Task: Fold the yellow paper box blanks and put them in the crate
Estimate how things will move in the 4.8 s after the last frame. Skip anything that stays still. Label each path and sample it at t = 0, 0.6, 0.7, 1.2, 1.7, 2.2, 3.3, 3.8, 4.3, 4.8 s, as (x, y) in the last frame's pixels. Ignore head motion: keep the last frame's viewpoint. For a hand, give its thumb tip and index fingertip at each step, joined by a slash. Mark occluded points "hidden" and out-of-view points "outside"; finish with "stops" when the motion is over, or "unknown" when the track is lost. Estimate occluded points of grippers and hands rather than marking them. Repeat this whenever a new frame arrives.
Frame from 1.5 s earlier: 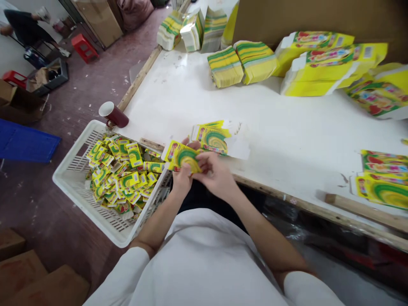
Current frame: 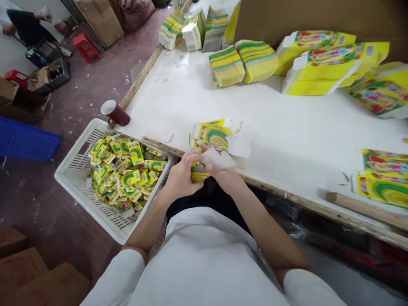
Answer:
yellow paper box blank: (203, 165) (195, 156) (195, 158) (187, 154) hidden hidden hidden hidden hidden hidden
yellow paper box blank: (215, 136) (215, 136) (215, 136) (215, 136) (212, 137) (213, 140) (195, 152) (199, 154) (206, 162) (201, 151)
left hand: (202, 178)/(203, 157) (188, 157)/(179, 149) (189, 157)/(180, 149) (176, 154)/(164, 144) (157, 148)/(147, 138) (194, 159)/(186, 146) (186, 153)/(192, 154) (203, 178)/(194, 143) (206, 176)/(207, 157) (195, 159)/(181, 146)
right hand: (206, 169)/(198, 146) (205, 163)/(198, 155) (205, 165)/(199, 159) (197, 165)/(209, 139) (219, 150)/(223, 136) (217, 150)/(230, 143) (202, 156)/(203, 158) (207, 164)/(197, 165) (207, 158)/(203, 141) (207, 161)/(203, 146)

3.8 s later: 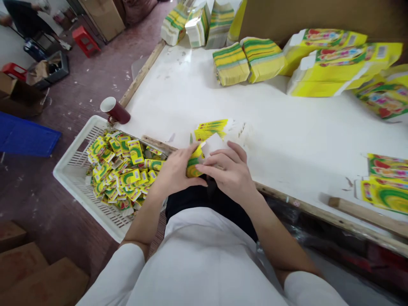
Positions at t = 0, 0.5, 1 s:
yellow paper box blank: (201, 157) (208, 165) (203, 153)
left hand: (204, 181)/(195, 144) (207, 178)/(208, 159) (196, 161)/(182, 147)
right hand: (209, 166)/(199, 167) (209, 161)/(205, 142) (208, 163)/(205, 148)

